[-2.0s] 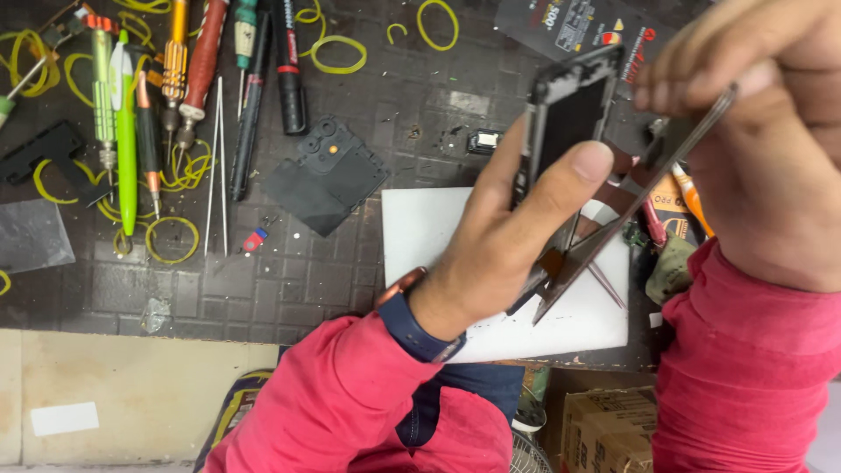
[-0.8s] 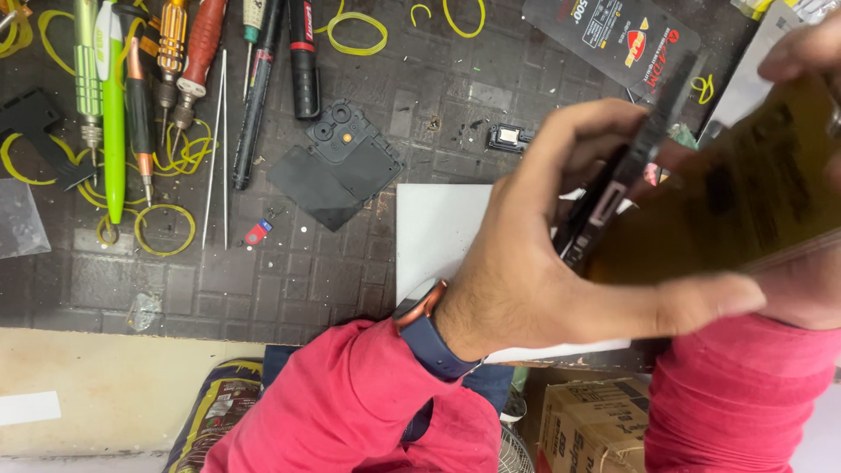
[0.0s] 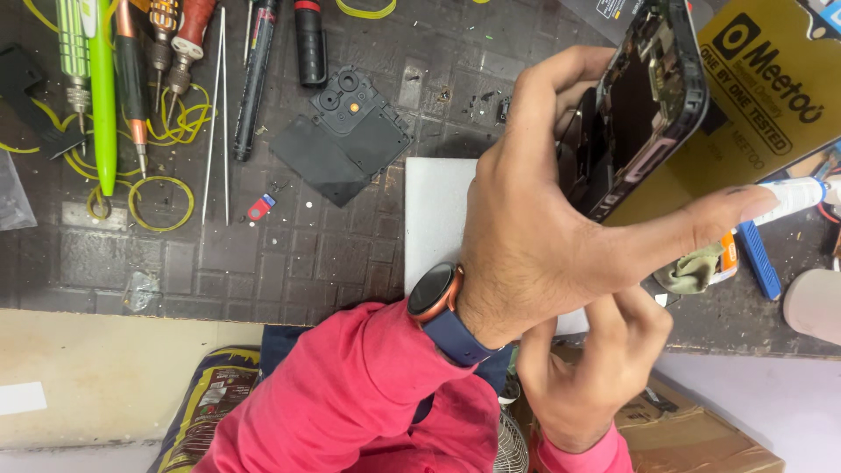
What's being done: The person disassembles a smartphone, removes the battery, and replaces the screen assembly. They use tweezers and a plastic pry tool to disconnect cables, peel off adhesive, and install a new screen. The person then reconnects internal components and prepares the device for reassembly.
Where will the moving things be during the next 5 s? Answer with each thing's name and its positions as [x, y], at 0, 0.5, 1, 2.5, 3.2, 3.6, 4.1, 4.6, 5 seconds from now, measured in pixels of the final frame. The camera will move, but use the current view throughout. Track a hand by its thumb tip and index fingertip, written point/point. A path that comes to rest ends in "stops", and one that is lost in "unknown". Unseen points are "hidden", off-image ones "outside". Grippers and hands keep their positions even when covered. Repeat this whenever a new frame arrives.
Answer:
opened smartphone chassis: [633, 125] [639, 128] [632, 133] [621, 151] [647, 128] [679, 149] [693, 197] [708, 201] [637, 139]
Meetoo replacement screen: [729, 125] [751, 126] [744, 128] [739, 162] [749, 204] [740, 227] [730, 257] [744, 233] [647, 155]
left hand: [747, 219]/[611, 84] [752, 228]/[627, 86] [736, 230]/[624, 86] [674, 230]/[649, 98] [628, 241]/[635, 80] [650, 291]/[659, 69] [667, 328]/[687, 79] [662, 319]/[692, 82] [563, 234]/[660, 93]
right hand: [550, 298]/[595, 267] [553, 298]/[582, 264] [564, 298]/[577, 278] [620, 294]/[683, 172] [606, 295]/[711, 171] [594, 295]/[690, 170] [597, 281]/[712, 186] [601, 275]/[687, 201] [573, 274]/[666, 183]

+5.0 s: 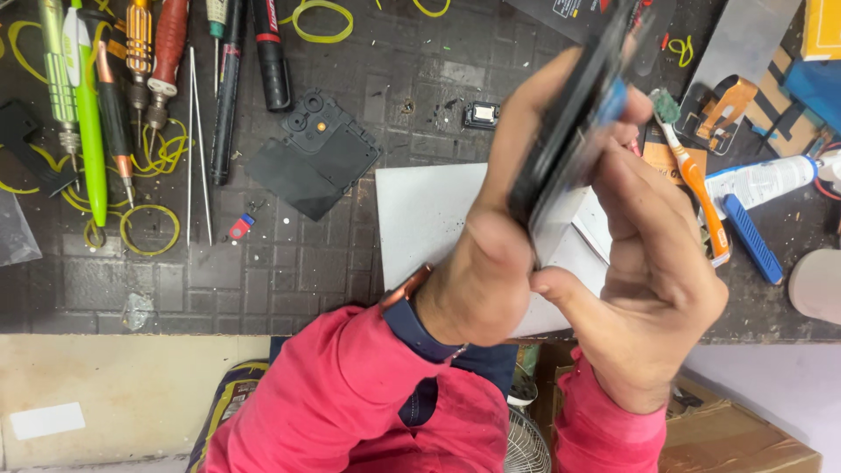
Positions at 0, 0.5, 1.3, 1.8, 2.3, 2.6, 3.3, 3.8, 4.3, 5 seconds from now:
opened smartphone chassis: [559, 138] [478, 174] [469, 180] [467, 177] [487, 202] [515, 212] [570, 191] [563, 202] [589, 178] [625, 144]
Meetoo replacement screen: [582, 151] [498, 134] [491, 135] [489, 133] [491, 130] [565, 162] [630, 222] [631, 223] [597, 163] [590, 137]
left hand: [480, 236]/[592, 90] [380, 110]/[507, 71] [359, 105]/[506, 71] [360, 99]/[512, 74] [489, 106]/[528, 77] [566, 149]/[616, 138] [651, 203]/[679, 141] [619, 241]/[666, 165] [617, 186]/[683, 136] [583, 121]/[569, 73]
right hand: [532, 272]/[616, 175] [570, 291]/[607, 192] [536, 295]/[570, 249] [514, 267]/[558, 254] [543, 229]/[555, 245] [631, 266]/[661, 216] [742, 167]/[737, 156] [751, 160]/[734, 158] [582, 281]/[606, 209] [586, 248]/[647, 234]

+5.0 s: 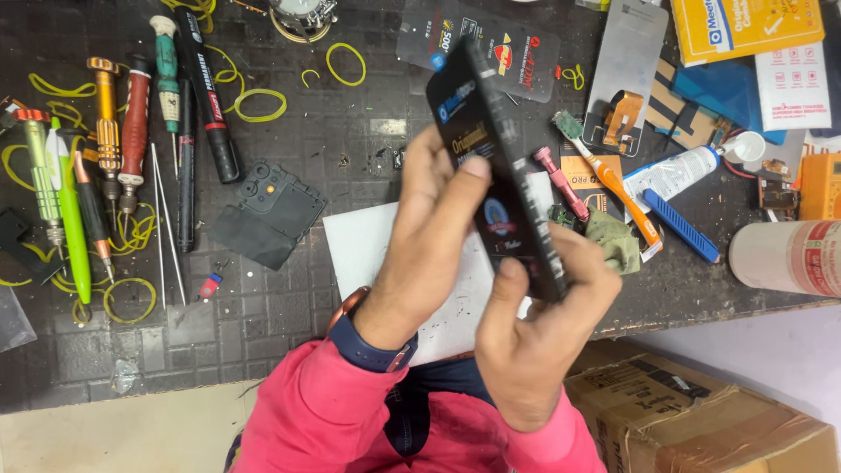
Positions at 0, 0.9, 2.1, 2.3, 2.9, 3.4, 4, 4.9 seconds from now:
opened smartphone chassis: [515, 171] [449, 191] [402, 193] [402, 195] [391, 188] [400, 191] [410, 191] [392, 186]
silver phone battery: hidden [468, 243] [487, 110] [459, 115] stops
left hand: [470, 161]/[464, 121] [410, 139]/[495, 116] [328, 133]/[455, 99] [323, 136]/[444, 99] [328, 132]/[429, 103] [339, 135]/[438, 106] [350, 140]/[451, 105] [338, 153]/[436, 96]
right hand: [509, 263]/[552, 242] [455, 327]/[481, 238] [529, 91]/[528, 62] [511, 107]/[508, 71] [481, 273]/[472, 248] [484, 282]/[482, 253] [481, 282]/[485, 257] [469, 290]/[498, 245]

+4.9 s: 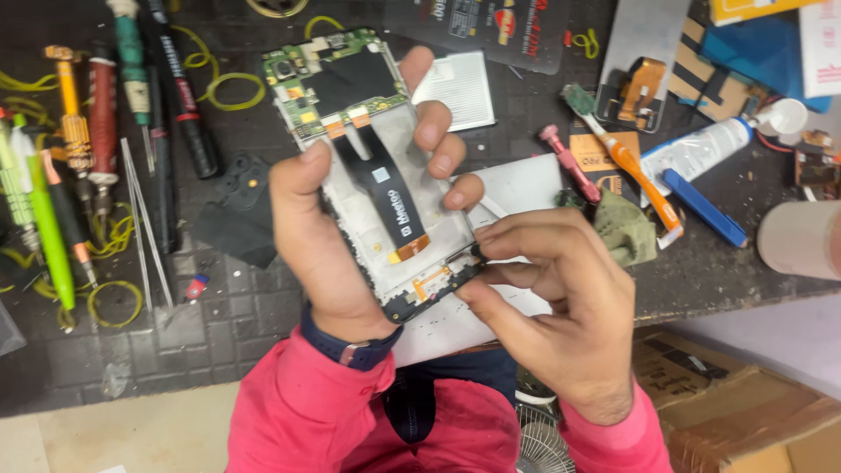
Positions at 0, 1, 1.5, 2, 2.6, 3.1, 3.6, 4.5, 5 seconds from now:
opened smartphone chassis: [376, 177] [394, 176] [447, 174] [556, 246] [522, 290] [527, 287] [528, 283] [534, 284] [537, 278]
small green circuit board: [570, 201] [618, 215] [566, 251] [673, 183] [692, 245] [614, 231] [634, 234] [636, 292] [637, 272]
left hand: [309, 143]/[424, 71] [355, 198]/[429, 74] [482, 218]/[444, 85] [458, 167]/[550, 188] [546, 236]/[587, 211] [550, 249]/[589, 227] [544, 247]/[582, 225] [560, 251]/[594, 223] [552, 239]/[579, 218]
right hand: [466, 286]/[497, 238] [600, 215]/[615, 200] [566, 255]/[556, 231] [670, 192]/[665, 182] [659, 226]/[676, 232] [599, 223]/[632, 216] [625, 234]/[648, 229] [561, 247]/[595, 247] [610, 258]/[607, 225]

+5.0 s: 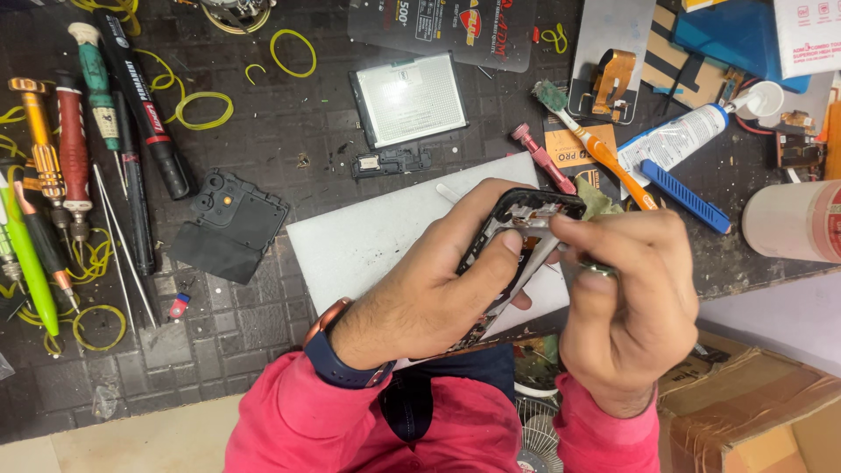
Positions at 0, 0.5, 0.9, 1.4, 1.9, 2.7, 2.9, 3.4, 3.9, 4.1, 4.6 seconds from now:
opened smartphone chassis: [506, 276] [511, 250] [503, 246] [506, 246] [504, 241] stops
small green circuit board: [595, 268] [567, 244] [552, 224] [548, 227] [548, 222] [550, 215] [549, 216] stops
left hand: [517, 236]/[545, 213] [527, 251]/[560, 186] [522, 246]/[551, 179] [523, 250]/[532, 191] [521, 250]/[517, 197] [514, 253]/[512, 197] [514, 253]/[509, 199] [513, 253]/[510, 199] [513, 251]/[510, 201] stops
right hand: [575, 253]/[569, 220] [556, 244]/[591, 228] [544, 218]/[578, 204] [544, 221]/[567, 216] [549, 221]/[560, 210] [544, 214]/[563, 204] [545, 212]/[560, 203] [542, 210]/[560, 206] [533, 207]/[553, 208] [529, 202]/[549, 203] [544, 210]/[554, 203]

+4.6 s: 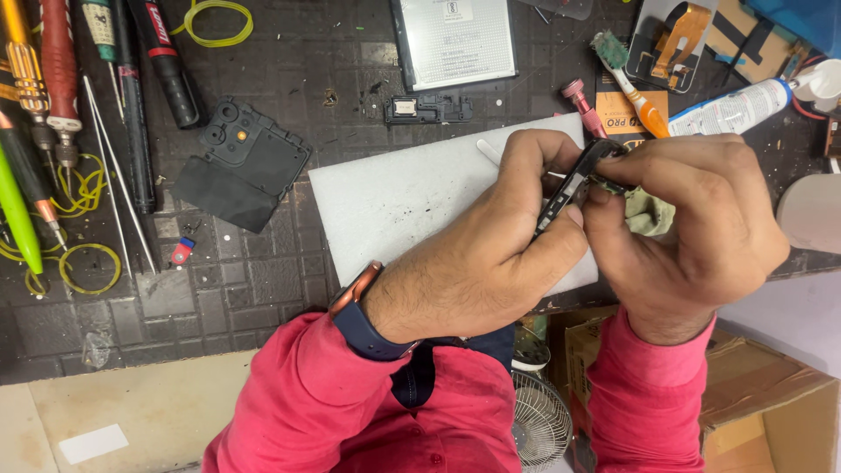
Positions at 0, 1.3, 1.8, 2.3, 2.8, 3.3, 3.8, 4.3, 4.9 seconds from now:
opened smartphone chassis: [556, 206] [547, 238] [545, 243] [547, 246] [546, 254] [547, 258] [554, 261] [556, 269] [577, 271]
small green circuit board: [608, 183] [591, 151] [592, 164] [600, 170] [590, 189] [593, 193] [601, 198] [593, 197] [616, 210]
left hand: [572, 220]/[575, 168] [570, 161]/[612, 150] [550, 144]/[603, 226] [572, 158]/[608, 216] [565, 160]/[614, 220] [566, 168]/[603, 236] [566, 182]/[609, 236] [580, 218]/[573, 261] [600, 228]/[626, 239]
right hand: [608, 176]/[630, 168] [622, 162]/[632, 154] [638, 175]/[638, 153] [636, 176]/[637, 171] [614, 183]/[623, 178] [607, 186]/[641, 178] [615, 191]/[625, 179] [619, 199]/[629, 174] [638, 209]/[631, 188]

